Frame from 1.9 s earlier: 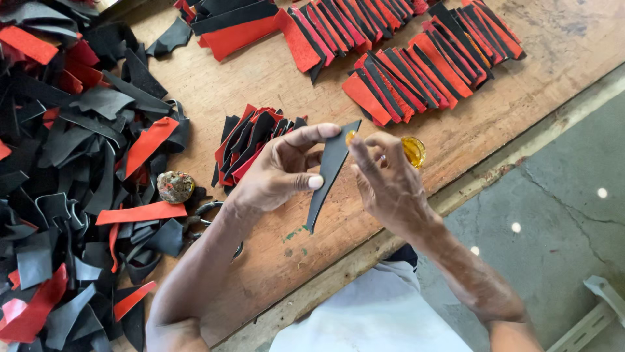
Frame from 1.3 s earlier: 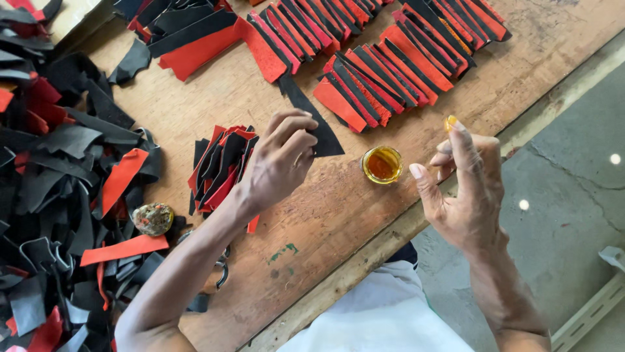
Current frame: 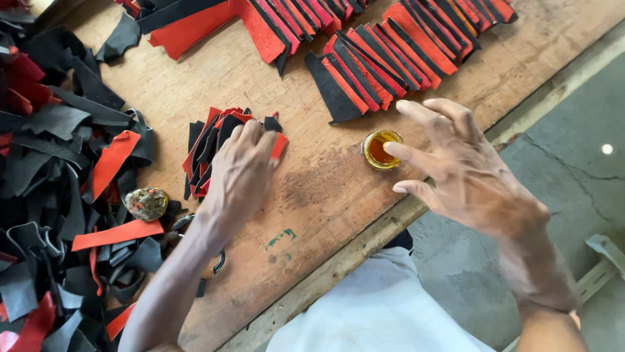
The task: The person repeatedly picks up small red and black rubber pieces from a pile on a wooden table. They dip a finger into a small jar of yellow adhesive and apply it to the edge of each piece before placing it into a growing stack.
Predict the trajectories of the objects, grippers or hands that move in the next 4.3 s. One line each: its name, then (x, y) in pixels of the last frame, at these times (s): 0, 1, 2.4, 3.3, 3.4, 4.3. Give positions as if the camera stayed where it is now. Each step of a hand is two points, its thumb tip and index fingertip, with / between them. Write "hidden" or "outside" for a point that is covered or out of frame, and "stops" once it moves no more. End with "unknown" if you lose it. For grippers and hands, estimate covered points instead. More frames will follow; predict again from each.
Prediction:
orange-red tapered rubber piece: (278, 148) (246, 171) (266, 187) (272, 202) (272, 201) (289, 133)
left hand: (274, 163)/(272, 138) (242, 163)/(234, 156) (252, 188)/(252, 143) (254, 204)/(259, 158) (253, 204)/(259, 157) (276, 142)/(278, 139)
right hand: (399, 197)/(395, 149) (413, 220)/(456, 183) (296, 247)/(273, 223) (304, 190)/(279, 175) (305, 204)/(269, 204) (338, 245)/(302, 239)

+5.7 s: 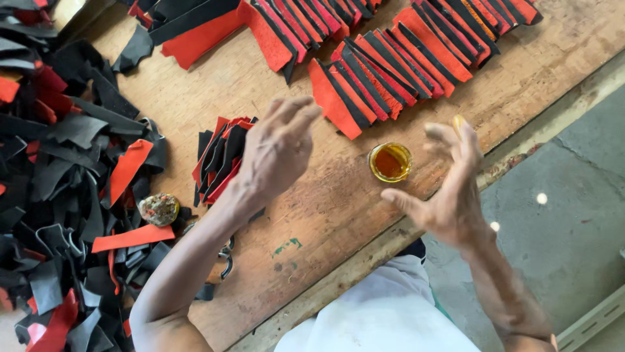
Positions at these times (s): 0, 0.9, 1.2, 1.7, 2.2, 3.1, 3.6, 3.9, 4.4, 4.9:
long black rubber strip: hidden (249, 184) (249, 184) (247, 186) (243, 215) (236, 224) (215, 207) (210, 203) (212, 250) (202, 125)
left hand: (310, 129)/(320, 107) (267, 177)/(252, 124) (268, 168)/(265, 122) (250, 155)/(246, 139) (243, 194)/(237, 157) (240, 212)/(239, 145) (227, 197)/(215, 125) (228, 192)/(214, 122) (237, 227)/(238, 153) (217, 118)/(213, 110)
right hand: (387, 194)/(462, 127) (338, 198)/(347, 111) (345, 201)/(326, 161) (348, 190)/(330, 154) (338, 232)/(360, 184) (287, 261)/(265, 203) (281, 266)/(258, 225) (276, 278)/(243, 250) (295, 180)/(257, 176) (341, 145)/(353, 85)

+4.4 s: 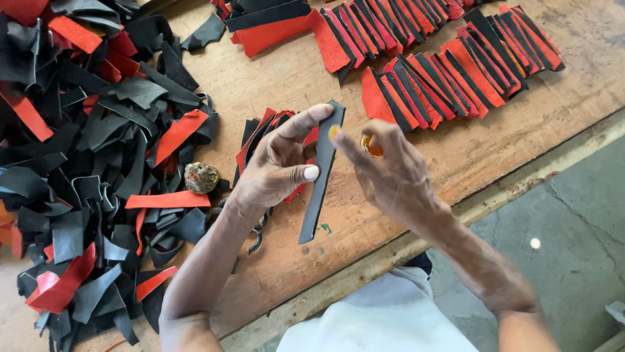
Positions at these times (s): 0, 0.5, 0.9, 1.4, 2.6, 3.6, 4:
long black rubber strip: (323, 170) (311, 82) (322, 27) (333, 27) (325, 43) stops
crimson pointed rubber piece: hidden (306, 151) (306, 151) (306, 151) (327, 130) (318, 164) (326, 169)
left hand: (317, 175)/(326, 112) (299, 86)/(301, 76) (319, 56)/(316, 36) (331, 49)/(326, 32) (312, 144)/(319, 125) (310, 158)/(320, 119) (315, 166)/(327, 121)
right hand: (353, 158)/(333, 139) (411, 126)/(453, 62) (425, 136)/(461, 83) (422, 129)/(451, 77) (393, 163)/(379, 145) (348, 204)/(369, 115) (341, 203)/(350, 122)

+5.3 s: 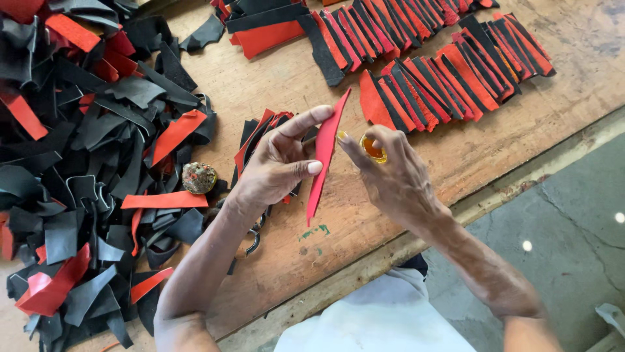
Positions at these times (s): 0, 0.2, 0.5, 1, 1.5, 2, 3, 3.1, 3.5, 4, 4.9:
crimson pointed rubber piece: (325, 154) (329, 160) (332, 172) (312, 110) (300, 58) (317, 58) stops
black pale-edged rubber strip: hidden hidden hidden (294, 174) (294, 174) (294, 174) (294, 174) (297, 176) (297, 160) (308, 152) (323, 173)
left hand: (318, 168)/(329, 111) (322, 176)/(336, 121) (323, 190)/(342, 135) (309, 130)/(304, 87) (299, 65)/(299, 54) (304, 61)/(314, 52) (303, 146)/(314, 133) (305, 149)/(313, 138) (287, 141)/(277, 126) (302, 151)/(299, 128) (316, 180)/(323, 136)
right hand: (357, 168)/(338, 151) (358, 169)/(341, 147) (365, 150)/(369, 114) (347, 231)/(317, 221) (401, 170)/(407, 134) (400, 163)/(406, 127) (381, 179)/(370, 144) (391, 175)/(373, 152) (396, 195)/(389, 157) (400, 196)/(429, 155) (333, 225)/(348, 141)

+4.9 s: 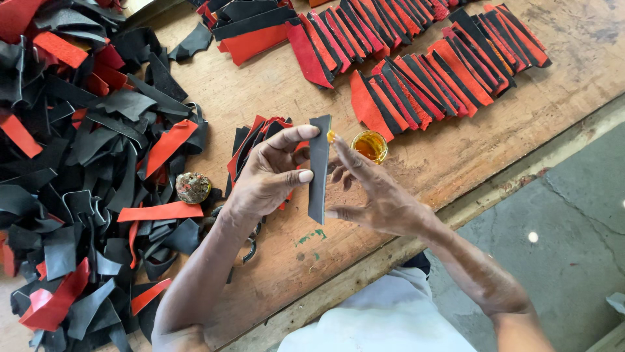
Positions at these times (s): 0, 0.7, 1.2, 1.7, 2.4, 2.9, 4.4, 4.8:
black pale-edged rubber strip: (318, 169) (299, 138) (313, 160) (318, 176) (297, 67) (306, 55) (300, 57) (300, 57)
narrow orange-red rubber strip: (288, 179) (288, 179) (288, 179) (288, 179) (288, 179) (288, 179) (293, 166) (311, 188)
left hand: (309, 177)/(314, 132) (294, 158)/(289, 105) (304, 178)/(307, 122) (313, 191)/(323, 130) (292, 67)/(294, 60) (296, 56)/(298, 46) (290, 156)/(293, 136) (302, 175)/(304, 148)
right hand: (329, 220)/(338, 136) (318, 225)/(308, 196) (354, 175)/(333, 147) (349, 168)/(327, 143) (399, 158)/(422, 110) (404, 155)/(418, 110) (392, 182)/(390, 155) (346, 224)/(355, 155)

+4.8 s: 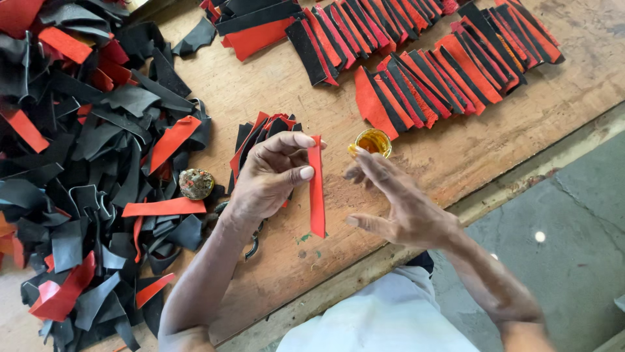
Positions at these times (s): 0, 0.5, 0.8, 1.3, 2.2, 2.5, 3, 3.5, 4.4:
narrow orange-red rubber strip: (316, 186) (318, 195) (315, 173) (307, 160) (309, 186) (314, 198) (295, 109) (300, 25) (310, 36)
left hand: (308, 173)/(309, 146) (311, 179)/(318, 147) (308, 173)/(310, 124) (303, 163)/(299, 110) (307, 177)/(313, 134) (311, 186)/(320, 141) (292, 114)/(288, 93) (294, 49)/(294, 35) (305, 64)/(312, 56)
right hand: (350, 223)/(361, 154) (335, 225)/(337, 146) (333, 230)/(324, 165) (334, 225)/(328, 187) (346, 191)/(313, 186) (357, 156)/(345, 127) (351, 239)/(330, 222) (386, 195)/(381, 158) (386, 194)/(382, 155)

